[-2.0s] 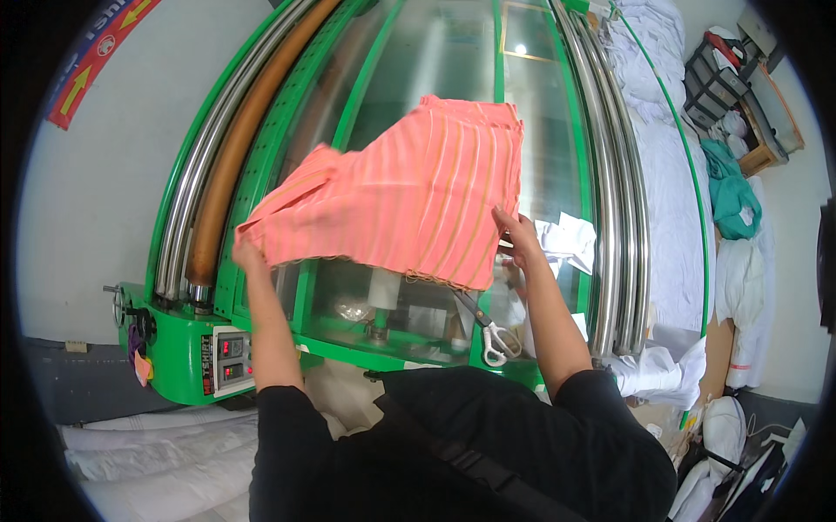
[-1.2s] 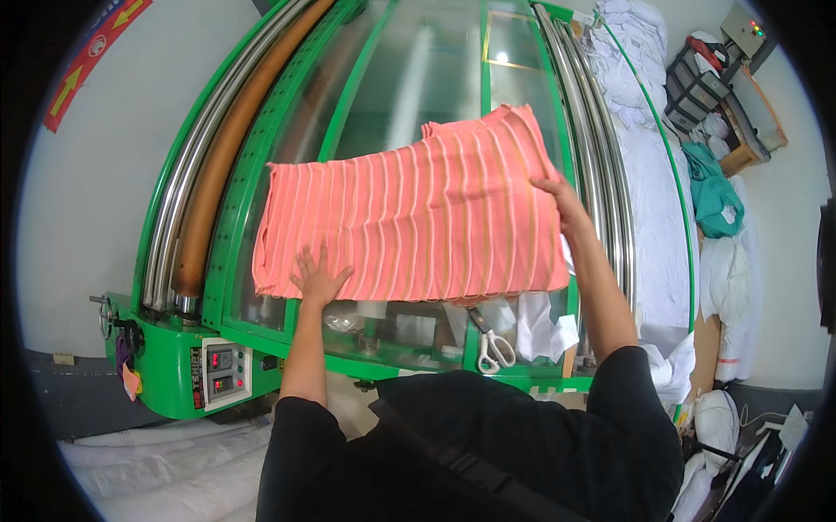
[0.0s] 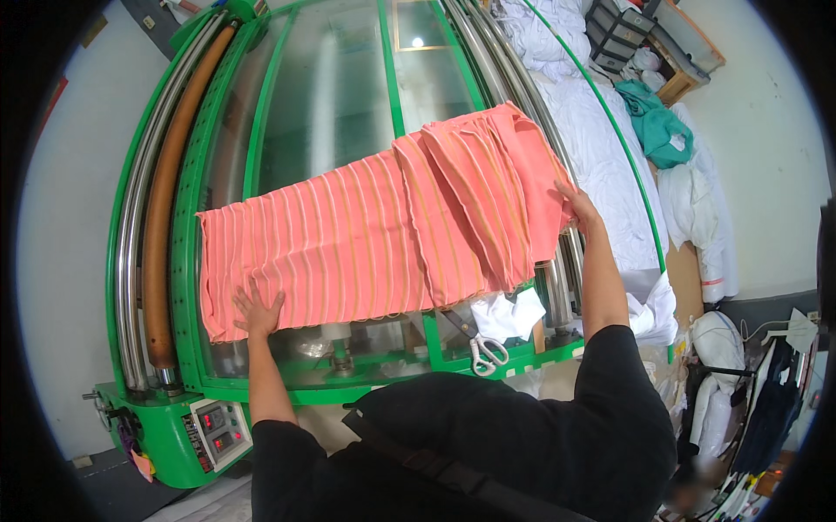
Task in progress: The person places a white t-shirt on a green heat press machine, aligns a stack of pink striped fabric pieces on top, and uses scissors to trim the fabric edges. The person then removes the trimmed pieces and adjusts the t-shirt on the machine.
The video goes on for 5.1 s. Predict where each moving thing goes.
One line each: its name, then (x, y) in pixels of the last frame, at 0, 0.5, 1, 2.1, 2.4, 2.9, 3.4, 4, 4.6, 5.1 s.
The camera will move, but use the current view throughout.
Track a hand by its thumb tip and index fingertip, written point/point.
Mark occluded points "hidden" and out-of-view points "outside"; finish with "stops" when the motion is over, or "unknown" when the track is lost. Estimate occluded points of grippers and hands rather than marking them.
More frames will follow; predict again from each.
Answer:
pink striped fabric: (392, 235) (391, 233) (396, 232) (393, 229) (378, 232) (379, 234) (377, 234) (382, 229) (384, 228) (366, 238)
right hand: (555, 186)/(554, 186) (554, 231)/(557, 220) (562, 237)/(581, 233) (424, 173)/(426, 164) (503, 138)/(494, 130) (534, 166)/(534, 159) (542, 200)/(550, 194) (553, 208)/(563, 204) (566, 211)/(583, 216) (552, 209)/(553, 214)

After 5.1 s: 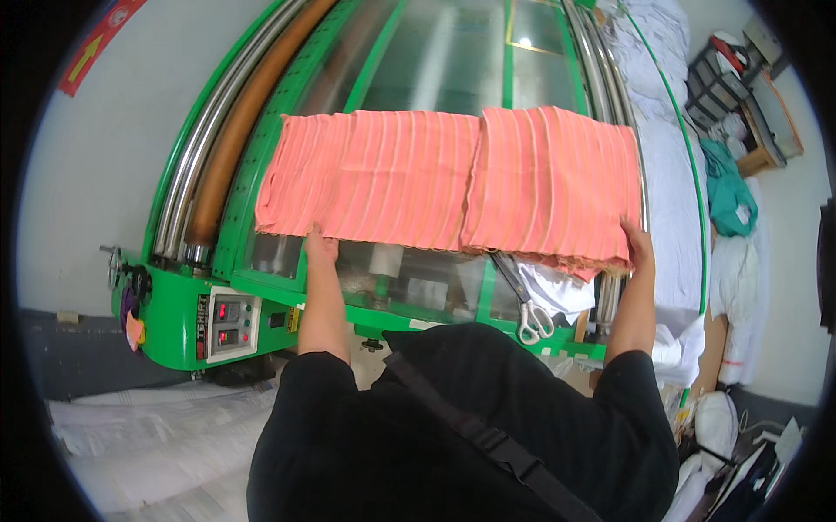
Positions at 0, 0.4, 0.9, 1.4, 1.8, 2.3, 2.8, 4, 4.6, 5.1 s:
pink striped fabric: (451, 183) (435, 184) (432, 183) (433, 183) (437, 180) (475, 178) (472, 181) (462, 243) stops
white cloth sheet: hidden hidden hidden hidden hidden hidden hidden (662, 367) (651, 399) (673, 403)
left hand: (316, 218)/(322, 216) (321, 218)/(324, 216) (331, 217)/(325, 216) (331, 217)/(326, 217) (327, 217)/(322, 216) (321, 218)/(321, 215) (306, 208)/(314, 204) (510, 323)/(503, 288) (547, 343)/(565, 317) (669, 394)/(667, 386)
right hand: (622, 217)/(620, 224) (622, 217)/(620, 225) (626, 217)/(623, 226) (628, 220)/(622, 226) (623, 221)/(622, 227) (623, 220)/(624, 227) (610, 265)/(635, 265) (657, 378)/(659, 384) (667, 407)/(662, 394) (683, 408)/(684, 393)

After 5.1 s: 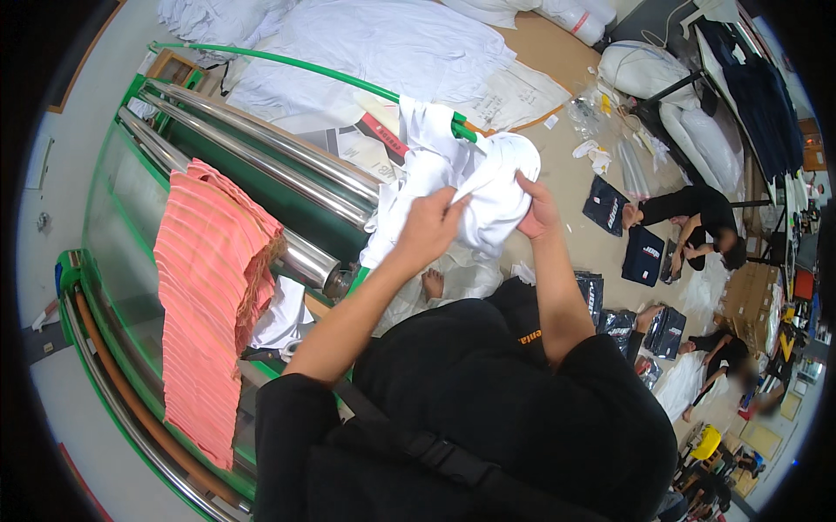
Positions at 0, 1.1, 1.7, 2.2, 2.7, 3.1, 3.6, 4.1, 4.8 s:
white cloth sheet: (494, 193) (122, 194) (109, 320) (114, 460) (107, 371) (98, 349) (82, 355) (108, 372) (102, 384)
white cloth bundle: (421, 170) (479, 178) (430, 183) (405, 210) stops
right hand: (516, 174)/(501, 160) (489, 147)/(505, 137) (476, 173)/(493, 164) unknown

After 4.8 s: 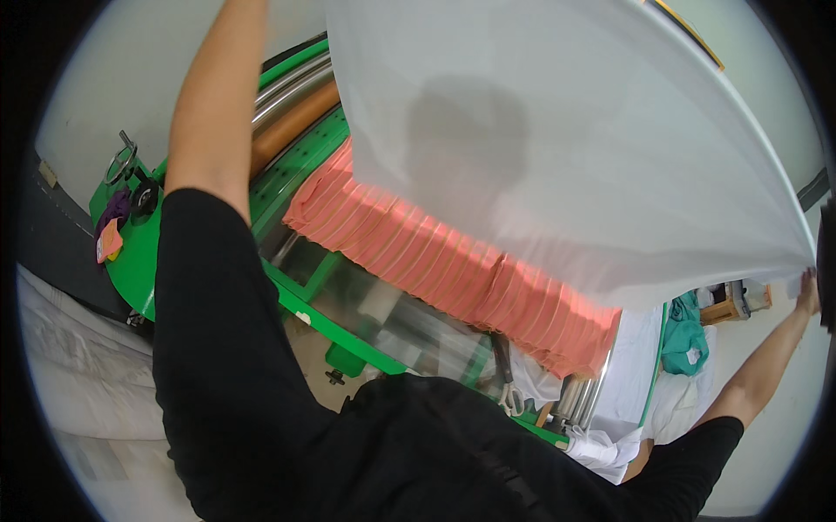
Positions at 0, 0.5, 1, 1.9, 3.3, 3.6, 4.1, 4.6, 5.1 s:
pink striped fabric: (451, 268) hidden hidden hidden hidden hidden hidden hidden (310, 179)
white cloth sheet: (555, 150) (472, 237) (449, 266) (449, 276) (442, 271) (442, 267) (444, 266) (441, 264) (451, 266)
left hand: outside (223, 166)/(225, 155) (257, 251)/(261, 237) (261, 255)/(265, 247) (297, 212)/(286, 202) (290, 210)/(280, 197) (300, 197)/(292, 183) (288, 228)/(274, 223) (309, 236)/(309, 226)
right hand: (816, 269)/(815, 267) (718, 407)/(722, 404) (597, 421)/(602, 417) (579, 431)/(584, 431) (574, 438)/(581, 438) (574, 436)/(580, 434) (570, 430)/(584, 425) (580, 402)/(594, 395) (499, 375)/(509, 366)

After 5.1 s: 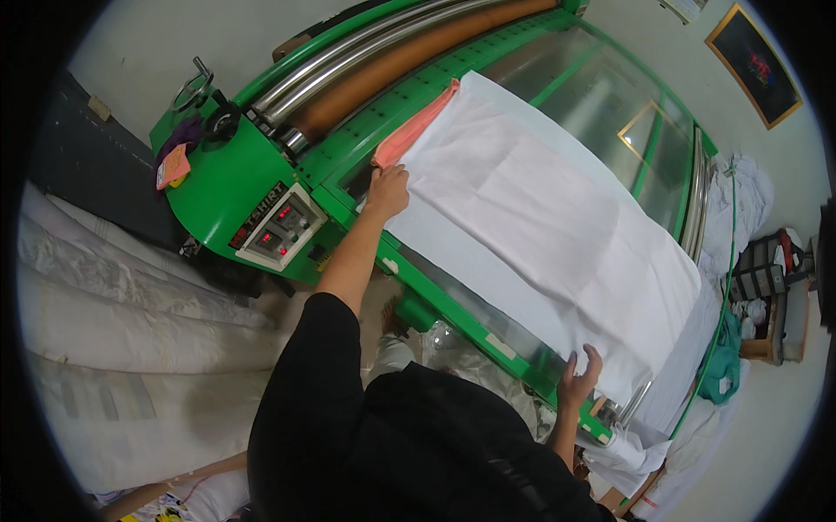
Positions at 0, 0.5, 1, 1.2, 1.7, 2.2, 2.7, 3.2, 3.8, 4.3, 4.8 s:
pink striped fabric: (411, 128) (387, 106) (361, 98) (361, 93) (358, 87) (367, 65) stops
white cloth sheet: (542, 235) (515, 218) (515, 218) (515, 218) (515, 218) (507, 206) (487, 199) (475, 188) (468, 174) (455, 169) (500, 161)
left hand: (403, 187)/(403, 177) (395, 162)/(383, 152) (387, 152)/(384, 150) (380, 150)/(379, 150) (369, 152)/(371, 150) (419, 202)/(411, 182) (384, 181)/(382, 176) (365, 162)/(359, 165) (365, 168)/(360, 154) (393, 185)/(371, 157) (387, 186)/(367, 156)
right hand: (575, 355)/(587, 347) (455, 164)/(456, 157) (442, 115)/(434, 115) (450, 103)/(446, 104) (438, 100)/(437, 99) (470, 101)/(482, 101) (462, 94)/(479, 101) (467, 77)/(472, 84) (450, 95)/(453, 91) (426, 98)/(442, 84) (417, 93)/(438, 79)

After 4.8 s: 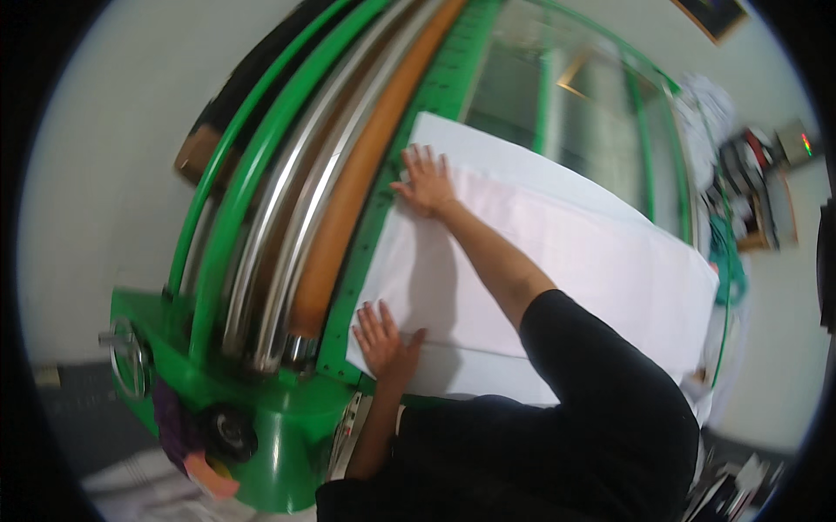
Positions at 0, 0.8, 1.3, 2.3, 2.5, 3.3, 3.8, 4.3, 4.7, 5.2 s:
pink striped fabric: (371, 270) (371, 270) (371, 270) (371, 270) (678, 307) (681, 317) (704, 316) (696, 319) (651, 313) (650, 318)
white cloth sheet: (536, 254) (585, 305) (607, 311) (637, 316) stops
left hand: (422, 330)/(380, 304) (389, 312)/(358, 286) (595, 355)/(599, 324) (591, 359)/(593, 332) (604, 347)/(602, 320) (547, 321)/(549, 287) unknown
right hand: (392, 185)/(407, 150) (652, 378)/(658, 376) (665, 357)/(669, 354) (671, 345)/(677, 337) (693, 333)/(697, 338) (681, 331)/(679, 324) (732, 299)/(726, 291) (779, 332)/(778, 323) (727, 348)/(723, 350) (736, 353)/(732, 361)

